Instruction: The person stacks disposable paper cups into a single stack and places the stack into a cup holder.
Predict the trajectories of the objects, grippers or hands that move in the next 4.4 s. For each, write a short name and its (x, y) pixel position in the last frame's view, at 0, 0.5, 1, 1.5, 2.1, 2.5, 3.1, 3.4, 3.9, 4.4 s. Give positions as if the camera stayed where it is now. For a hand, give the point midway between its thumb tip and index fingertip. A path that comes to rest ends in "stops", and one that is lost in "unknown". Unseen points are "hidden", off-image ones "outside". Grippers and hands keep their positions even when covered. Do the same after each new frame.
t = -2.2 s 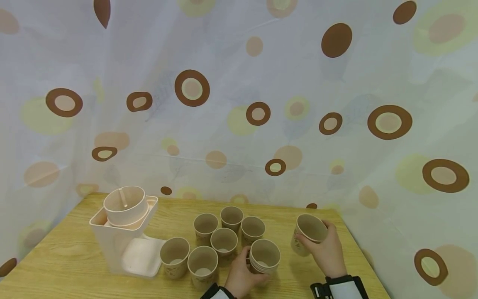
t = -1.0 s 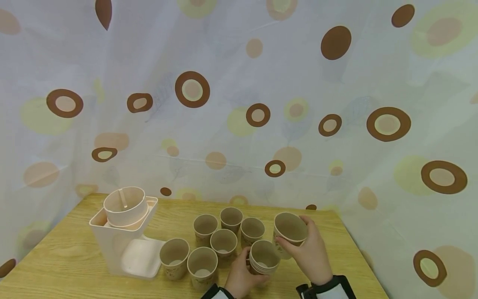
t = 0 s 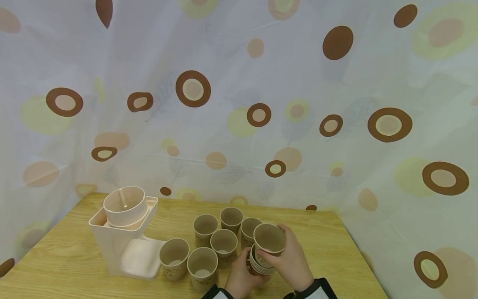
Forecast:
brown paper cup: (269, 243) (267, 245) (265, 247) (264, 249) (264, 250) (264, 252) stops
left hand: (270, 258) (269, 258) (269, 258) (268, 257) (269, 257) (269, 257) (268, 257) (268, 258) (258, 260) (222, 254)
right hand: (271, 233) (269, 236) (268, 238) (267, 241) (267, 243) (267, 245) (267, 246) (267, 248) stops

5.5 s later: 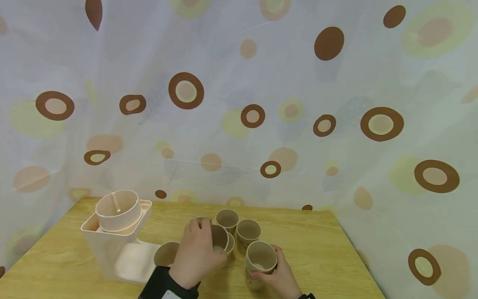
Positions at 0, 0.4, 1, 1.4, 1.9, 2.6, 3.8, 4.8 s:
stack of brown paper cups: (258, 270) (258, 269) (260, 271) (260, 273) (260, 277) (259, 278) (260, 280) (257, 274)
brown paper cup: (215, 243) (236, 233) (260, 235) (265, 241) (269, 246) (268, 249) (267, 255) (260, 258)
left hand: (223, 235) (244, 224) (268, 227) (273, 233) (275, 236) (275, 240) (273, 248) (248, 240)

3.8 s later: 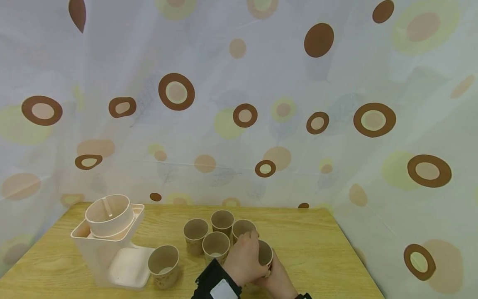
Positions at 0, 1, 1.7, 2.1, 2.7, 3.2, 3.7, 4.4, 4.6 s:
brown paper cup: (262, 255) (255, 258) (255, 258) (255, 257) (255, 257) (257, 259) (258, 264) hidden hidden
brown paper cup: (164, 265) (164, 265) (169, 261) (172, 263) (196, 241) (240, 236) (254, 239) (260, 247) (262, 248)
left hand: (268, 248) (242, 240) (182, 252) (182, 249) (206, 231) (246, 226) (261, 231) (266, 238) (267, 239)

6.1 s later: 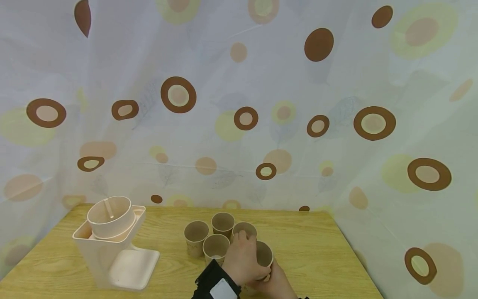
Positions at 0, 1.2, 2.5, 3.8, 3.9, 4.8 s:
stack of brown paper cups: (252, 285) (253, 286) (252, 274) (245, 271) (245, 272) (244, 276)
brown paper cup: (261, 256) (260, 258) (255, 258) (248, 261) (249, 262) hidden
brown paper cup: (215, 248) (215, 248) (212, 248) (245, 236) (246, 239) (249, 250)
left hand: (267, 252) (267, 255) (224, 257) (250, 245) (251, 248) (256, 240)

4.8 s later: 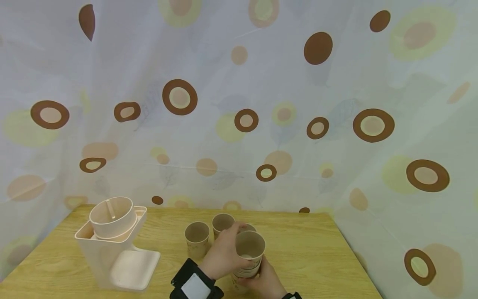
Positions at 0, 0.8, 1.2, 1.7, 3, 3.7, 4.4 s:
left hand: (256, 240) (255, 247) (255, 248) (255, 248) (251, 246) (202, 229) (205, 224)

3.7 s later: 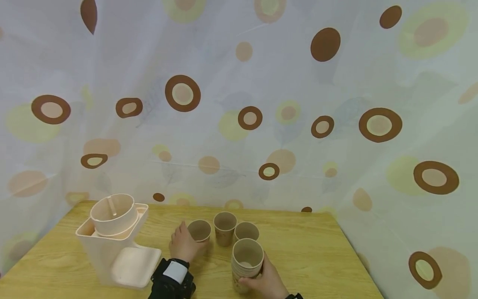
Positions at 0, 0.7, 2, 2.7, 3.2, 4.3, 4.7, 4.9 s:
stack of brown paper cups: (245, 271) (245, 271) (247, 277) (246, 279) (246, 280) (246, 272) (231, 260) (229, 260)
brown paper cup: (199, 235) (199, 228) (252, 246) (250, 250) (249, 252) (248, 253) (231, 246) (229, 245)
left hand: (204, 227) (207, 222) (261, 239) (257, 243) (256, 246) (255, 251) (241, 249) (237, 248)
right hand: (250, 257) (251, 257) (250, 257) (250, 256) (250, 257) (252, 258) (259, 247) (260, 232)

